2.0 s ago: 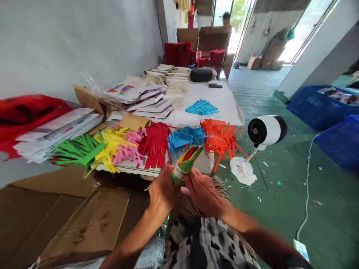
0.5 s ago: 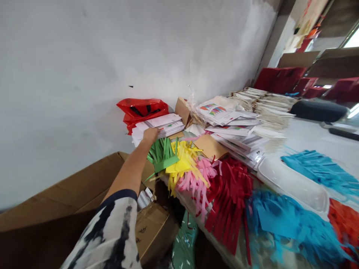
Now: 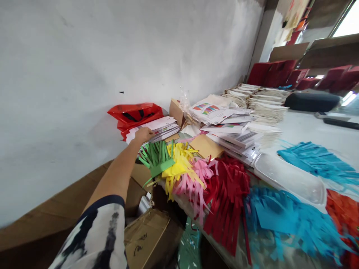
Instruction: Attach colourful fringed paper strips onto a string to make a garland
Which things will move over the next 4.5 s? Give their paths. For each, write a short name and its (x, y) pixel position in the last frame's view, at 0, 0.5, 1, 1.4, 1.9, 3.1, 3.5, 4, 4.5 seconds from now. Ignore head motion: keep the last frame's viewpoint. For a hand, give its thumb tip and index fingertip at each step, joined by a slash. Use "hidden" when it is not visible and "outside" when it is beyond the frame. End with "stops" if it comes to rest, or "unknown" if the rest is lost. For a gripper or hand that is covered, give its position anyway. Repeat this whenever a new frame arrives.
flat white printed garland box: (153, 126) (154, 102) outside outside outside outside outside outside outside
left hand: (155, 136)/(154, 136) (136, 107)/(136, 106) outside outside/(259, 260) outside/(253, 235) outside/(260, 253) (265, 266)/(269, 261) outside outside

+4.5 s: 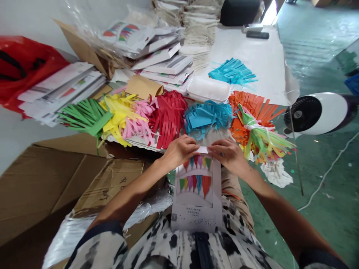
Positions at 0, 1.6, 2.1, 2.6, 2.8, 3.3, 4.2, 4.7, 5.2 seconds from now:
flat white printed garland box: (197, 189) (196, 191) (167, 210) (152, 149) (151, 139) (161, 147) (176, 134) (233, 140) (219, 163)
left hand: (200, 152)/(200, 149) (164, 164)/(165, 151) (107, 198)/(110, 163) (117, 144)/(114, 132) (114, 135)/(111, 126) (129, 138)/(150, 127) (151, 132)/(155, 120) (230, 176)/(185, 133) (210, 161)/(199, 137)
right hand: (209, 152)/(206, 149) (208, 146)/(206, 147) (210, 149)/(206, 146) (221, 175)/(203, 177) (209, 186)/(203, 172) (224, 171)/(217, 172) (201, 177)/(194, 178) (232, 168)/(233, 144) (241, 151)/(240, 137)

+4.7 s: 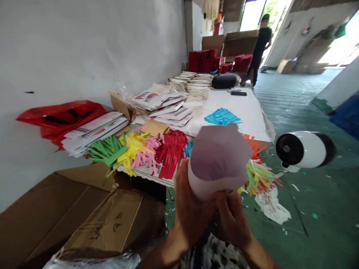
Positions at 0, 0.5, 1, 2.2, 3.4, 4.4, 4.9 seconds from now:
flat white printed garland box: (216, 168) (210, 188) (205, 190) (175, 188) (197, 195) (191, 201) (193, 197)
left hand: (216, 198)/(182, 162) (200, 185)/(192, 165) (197, 181)/(191, 166) (160, 181)/(154, 170) (184, 184)/(182, 167) (170, 180)/(174, 174) (172, 180)/(174, 173)
right hand: (219, 192)/(219, 172) (227, 179)/(228, 167) (220, 177)/(220, 174) (192, 180)/(187, 163) (207, 179)/(215, 161) (211, 180)/(208, 163) (210, 181)/(207, 169)

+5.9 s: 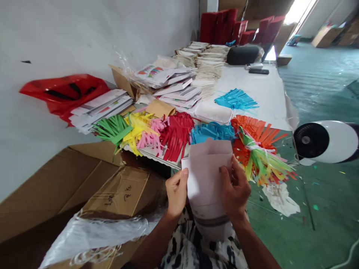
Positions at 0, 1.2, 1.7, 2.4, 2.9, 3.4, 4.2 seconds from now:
flat white printed garland box: (210, 187) (204, 195) (214, 197) (137, 207) (121, 224) (147, 208) (177, 195)
left hand: (186, 171)/(187, 184) (224, 178)/(214, 156) (248, 185)/(234, 149) (156, 201)/(149, 185) (144, 208)/(135, 197) (150, 204)/(147, 187) (142, 179)/(147, 177)
right hand: (223, 168)/(233, 157) (224, 163)/(223, 152) (256, 176)/(259, 158) (167, 177)/(165, 174) (152, 189)/(150, 191) (155, 190)/(153, 196) (193, 173)/(193, 167)

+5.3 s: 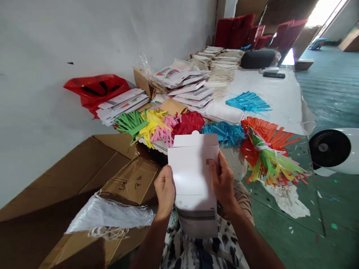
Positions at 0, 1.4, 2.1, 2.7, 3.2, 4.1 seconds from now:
flat white printed garland box: (195, 183) (197, 175) (206, 177) (211, 189) (213, 195) (213, 193)
left hand: (168, 166)/(174, 174) (177, 164)/(180, 165) (185, 168)/(178, 167) (193, 169)/(186, 175) (195, 170)/(190, 168) (195, 170)/(195, 172)
right hand: (211, 162)/(215, 147) (214, 168)/(213, 154) (227, 171)/(229, 166) (233, 169)/(234, 170) (233, 172)/(236, 168) (232, 179)/(233, 179)

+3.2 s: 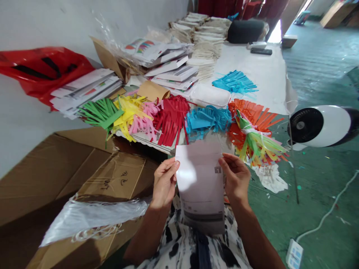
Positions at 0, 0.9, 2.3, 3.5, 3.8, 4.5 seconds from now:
flat white printed garland box: (201, 185) (200, 184) (178, 179) (178, 160) (177, 162) (184, 151)
left hand: (180, 162)/(176, 160) (179, 163)/(181, 164) (167, 142)/(168, 141) (169, 132)/(170, 132) (172, 134)/(173, 133) (168, 142)/(169, 139)
right hand: (220, 160)/(223, 155) (219, 167)/(220, 167) (191, 147)/(198, 139) (197, 138)/(194, 131) (192, 142)/(189, 137) (214, 132)/(208, 113)

